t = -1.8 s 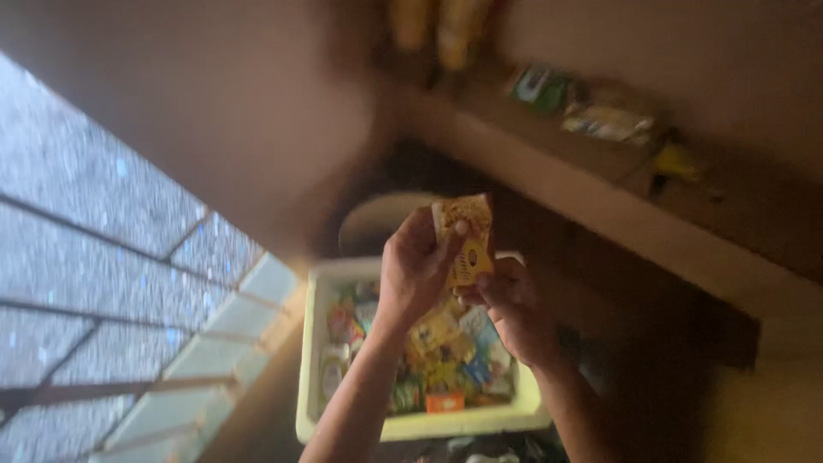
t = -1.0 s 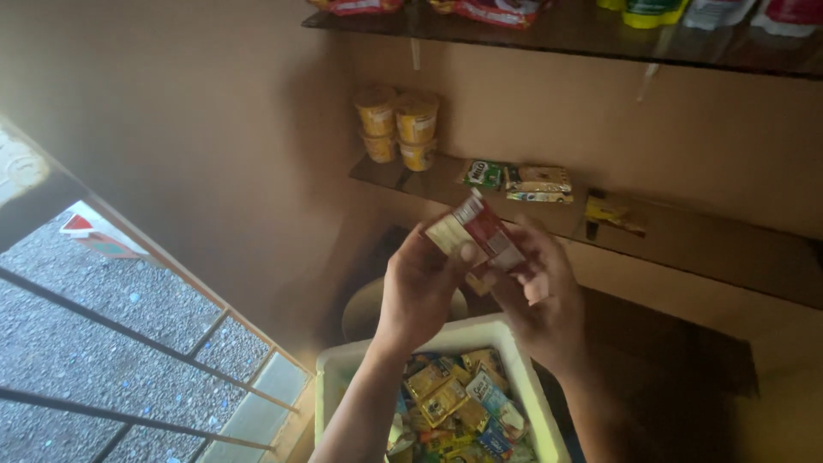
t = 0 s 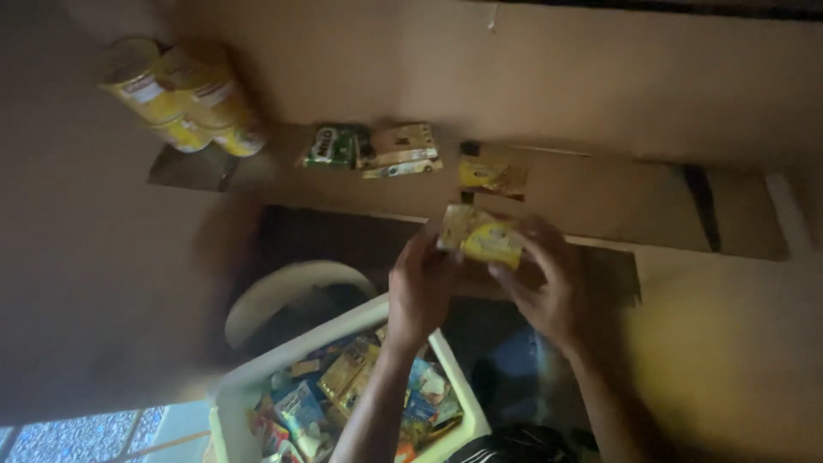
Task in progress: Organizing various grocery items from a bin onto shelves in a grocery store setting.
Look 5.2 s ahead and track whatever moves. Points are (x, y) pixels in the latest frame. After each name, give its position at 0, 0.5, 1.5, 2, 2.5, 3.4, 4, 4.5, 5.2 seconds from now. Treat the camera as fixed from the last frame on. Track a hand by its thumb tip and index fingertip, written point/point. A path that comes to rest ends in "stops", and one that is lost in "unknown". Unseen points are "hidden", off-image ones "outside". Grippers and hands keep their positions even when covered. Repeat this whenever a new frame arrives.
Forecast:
yellow and maroon sauce sachet: (482, 237) (491, 173) (501, 178) stops
yellow sauce sachet with vegetable picture: hidden hidden hidden hidden hidden (332, 414) (308, 305) (309, 330) (453, 322)
left hand: (456, 256)/(446, 223) (469, 195)/(461, 168) (423, 298)/(418, 281) outside outside (310, 413)/(300, 392) (225, 351)/(126, 268) (236, 376)/(190, 256) (446, 346)/(417, 303)
right hand: (499, 270)/(512, 231) (498, 204)/(507, 166) (461, 294)/(459, 274) outside outside/(379, 449) (357, 433)/(352, 418) (356, 325)/(351, 278) (375, 358)/(394, 316) (474, 358)/(475, 307)

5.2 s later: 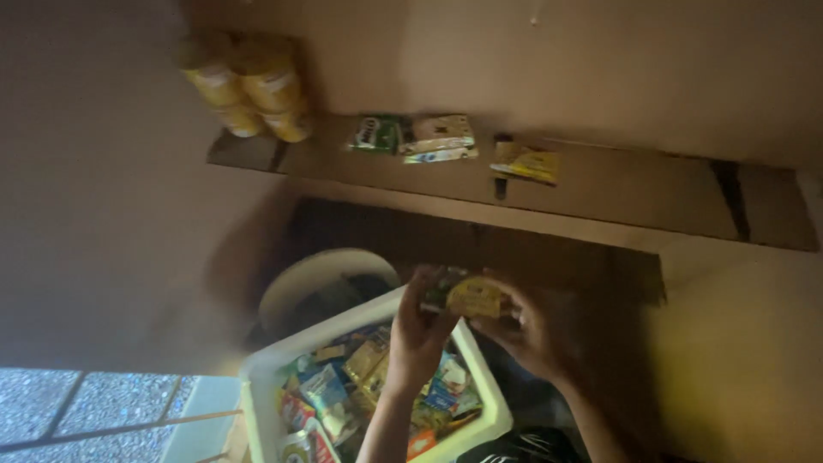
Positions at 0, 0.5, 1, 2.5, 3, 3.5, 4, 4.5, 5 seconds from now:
yellow sauce sachet with vegetable picture: (462, 293) (532, 158) (525, 155) hidden hidden hidden (540, 168) stops
yellow oyster sauce sachet: hidden hidden hidden hidden hidden (367, 391) (306, 305) (266, 348) (441, 321)
left hand: (454, 311)/(431, 274) (507, 182)/(500, 144) (512, 180)/(499, 151) outside/(373, 450) (382, 455)/(374, 450) (348, 382)/(364, 377) (289, 333)/(290, 278) (297, 312)/(340, 259) (374, 389)/(399, 287)
right hand: (479, 326)/(483, 283) (534, 185)/(549, 144) (530, 187)/(541, 149) (399, 438)/(398, 422) (389, 422)/(393, 418) (379, 426)/(378, 435) (349, 354)/(333, 314) unknown

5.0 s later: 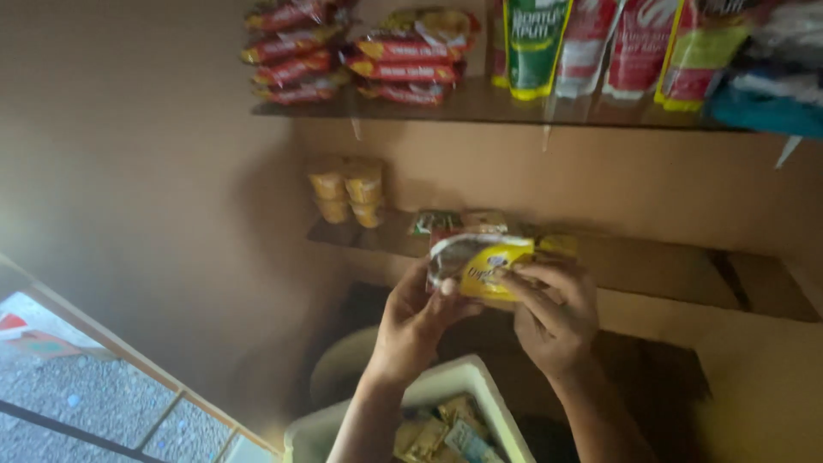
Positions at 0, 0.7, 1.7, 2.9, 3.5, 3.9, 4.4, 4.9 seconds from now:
yellow oyster sauce sachet: (481, 265) (549, 283) (553, 233) hidden hidden hidden hidden (546, 237)
yellow sauce sachet: hidden hidden hidden hidden hidden outside (394, 416) (391, 236)
left hand: (449, 284)/(460, 254) (536, 302)/(530, 271) (540, 249)/(531, 231) outside outside outside (386, 404)/(398, 406) (383, 235)/(382, 244)
right hand: (526, 285)/(503, 274) (559, 312)/(560, 294) (557, 264)/(565, 240) (457, 460)/(454, 450) outside outside (412, 459)/outside (400, 277)/(396, 263)

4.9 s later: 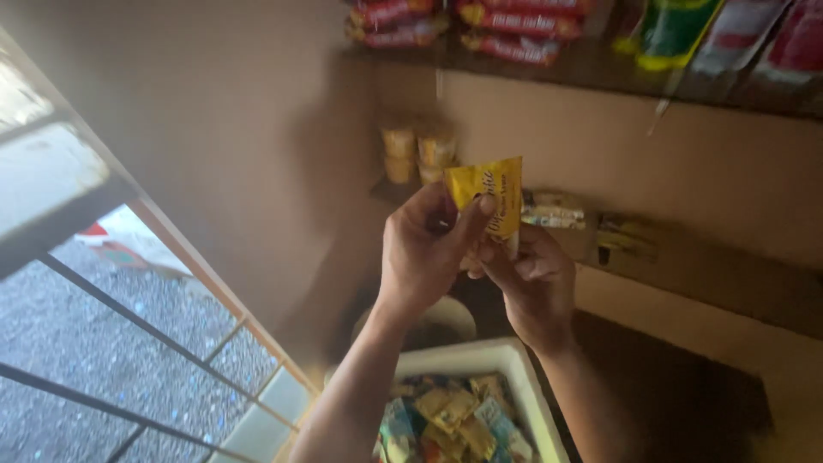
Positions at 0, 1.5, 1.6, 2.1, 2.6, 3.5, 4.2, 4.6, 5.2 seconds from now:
yellow sauce sachet: (489, 206) (525, 287) (537, 314) (650, 253) (642, 239) (646, 238) stops
left hand: (486, 203)/(478, 212) (502, 291)/(499, 257) (516, 321)/(502, 288) (615, 271)/(616, 248) (625, 267)/(633, 256) (628, 260)/(643, 255) (504, 450)/(500, 419) outside outside
right hand: (489, 250)/(485, 235) (547, 313)/(543, 279) (553, 344)/(556, 321) (656, 290)/(663, 269) (638, 273)/(651, 243) (635, 276)/(651, 241) (513, 456)/(506, 425) outside outside

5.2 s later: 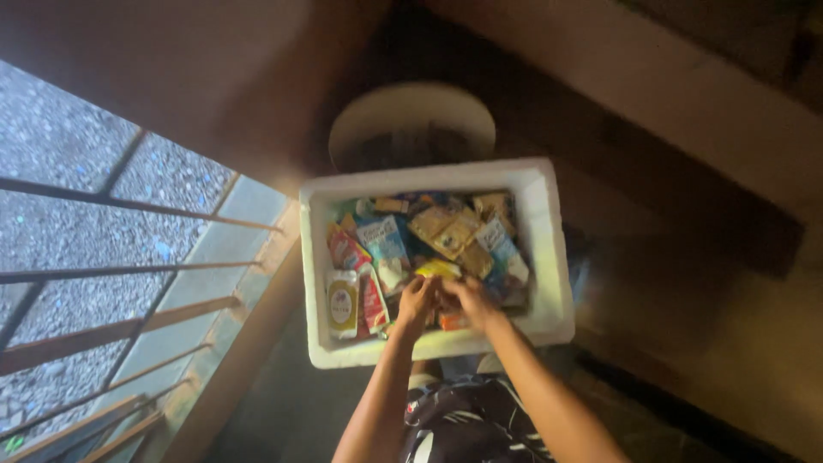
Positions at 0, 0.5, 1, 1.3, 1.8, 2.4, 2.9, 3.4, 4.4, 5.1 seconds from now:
yellow sauce sachet: (437, 273) (596, 54) hidden hidden hidden (762, 142) outside outside outside outside
left hand: (434, 274)/(441, 283) (570, 37)/(531, 51) unknown
right hand: (445, 283)/(438, 287) (600, 150)/(577, 89) unknown

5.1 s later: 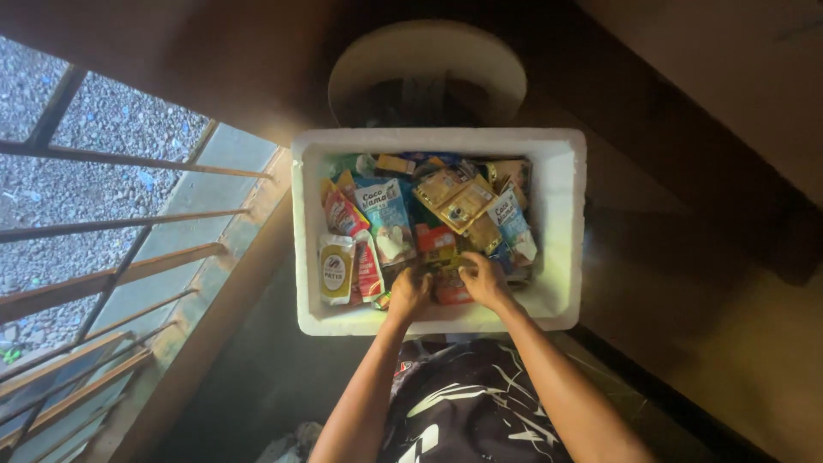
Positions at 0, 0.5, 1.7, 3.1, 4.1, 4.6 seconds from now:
strip of yellow seasoning sachets: (446, 266) (443, 265) (503, 260) (560, 391) hidden hidden
left hand: (429, 274)/(424, 266) (438, 255)/(431, 276) (490, 287)/(465, 254) (509, 313)/(489, 298) unknown
right hand: (459, 268)/(463, 253) (452, 265)/(456, 250) (532, 268)/(534, 255) (636, 370)/(591, 311) unknown

